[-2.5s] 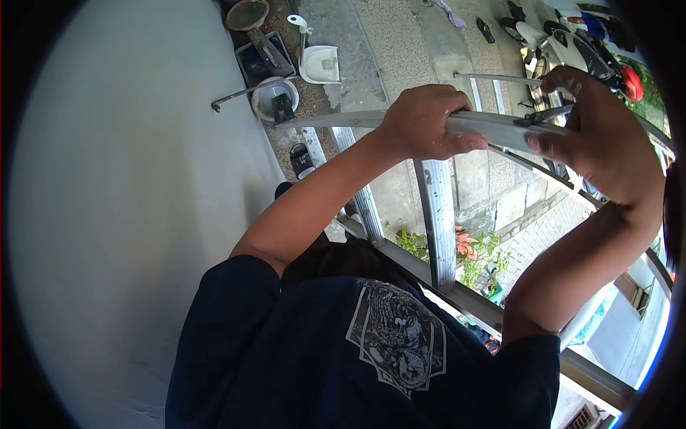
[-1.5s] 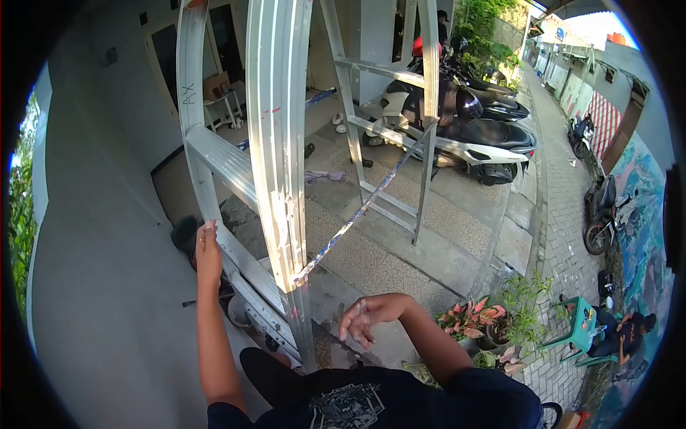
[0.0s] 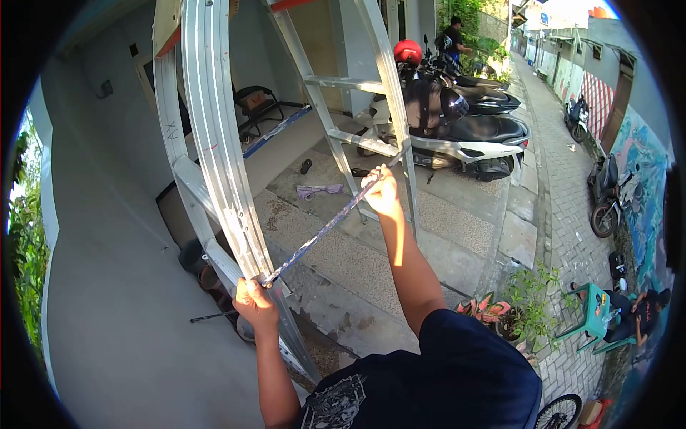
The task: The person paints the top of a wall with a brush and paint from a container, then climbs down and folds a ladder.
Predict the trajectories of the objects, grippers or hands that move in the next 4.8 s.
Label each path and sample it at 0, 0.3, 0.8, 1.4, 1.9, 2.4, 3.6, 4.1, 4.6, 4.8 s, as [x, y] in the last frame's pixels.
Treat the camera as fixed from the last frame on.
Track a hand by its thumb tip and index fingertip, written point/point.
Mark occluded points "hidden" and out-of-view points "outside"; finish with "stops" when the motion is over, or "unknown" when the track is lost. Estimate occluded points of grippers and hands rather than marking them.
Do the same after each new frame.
aluminium folding stepladder: [273, 172] [273, 172] [273, 172] [273, 172] [273, 172] [273, 172] [273, 172] [273, 172] [275, 127] [289, 138]
blue paint-spattered ladder brace: [334, 221] [319, 274] [294, 306] [294, 306] [294, 306] [294, 306] [294, 306] [294, 306] [303, 295] [311, 289]
blue paint-spattered ladder brace: [273, 131] [273, 131] [273, 131] [273, 131] [273, 131] [249, 114] [327, 151] stops
left hand: [250, 279]/[262, 282] [249, 278]/[261, 280] [260, 281]/[261, 296] [257, 281]/[261, 296] [256, 281]/[263, 284] [250, 292]/[247, 281] [246, 313]/[240, 301] [255, 266]/[251, 258] [262, 253]/[264, 259] [270, 245]/[272, 251]
right hand: [383, 165]/[379, 169] [353, 256]/[350, 264] [316, 295]/[324, 305] [255, 153]/[237, 169] [290, 159]/[269, 168] [251, 118]/[247, 123] [327, 213]/[328, 219] [429, 202]/[425, 203] [394, 113]/[392, 103] [393, 107]/[390, 102]

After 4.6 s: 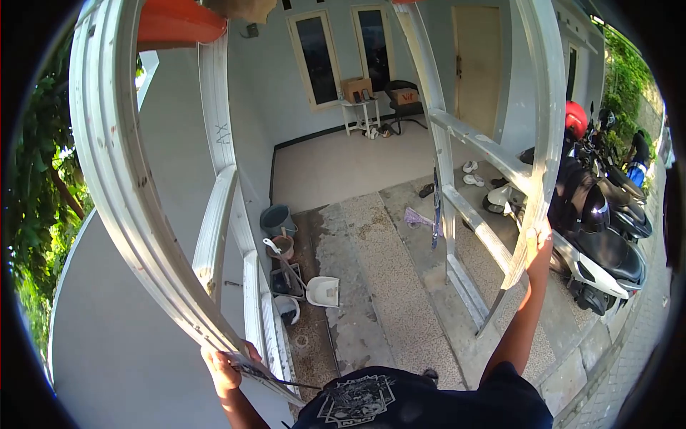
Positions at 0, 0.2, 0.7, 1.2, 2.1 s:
aluminium folding stepladder: [322, 198] [330, 223] [324, 282] [342, 156] [327, 82]
blue paint-spattered ladder brace: [273, 379] [282, 381] [291, 373] [299, 362] hidden
left hand: [217, 355]/[239, 342] [223, 357]/[248, 343] [218, 354]/[249, 335] [231, 336]/[256, 328] [243, 343]/[257, 348]
right hand: [527, 227]/[533, 208] [531, 219]/[531, 204] [537, 220]/[532, 212] [524, 230]/[528, 217] [512, 179]/[528, 145]

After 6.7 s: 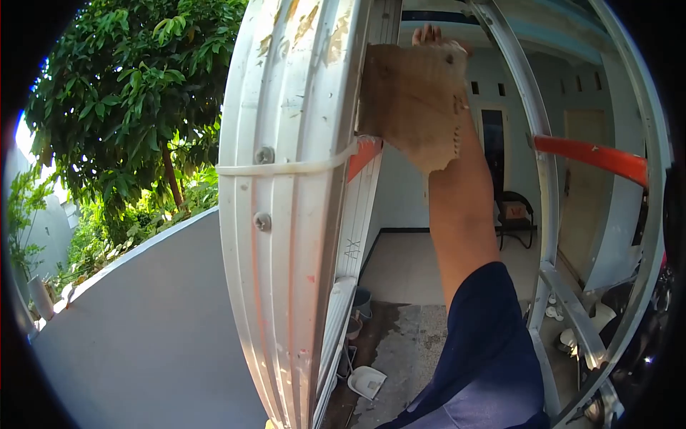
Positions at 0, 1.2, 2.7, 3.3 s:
aluminium folding stepladder: [386, 214] [387, 196] [415, 208] [418, 203]
left hand: [292, 418]/[300, 417] [304, 412]/[312, 413] [315, 418]/[322, 419] [311, 412]/[319, 414]
right hand: [452, 68]/[437, 53] [461, 31]/[445, 16] [459, 124]/[445, 111] [465, 78]/[450, 60]

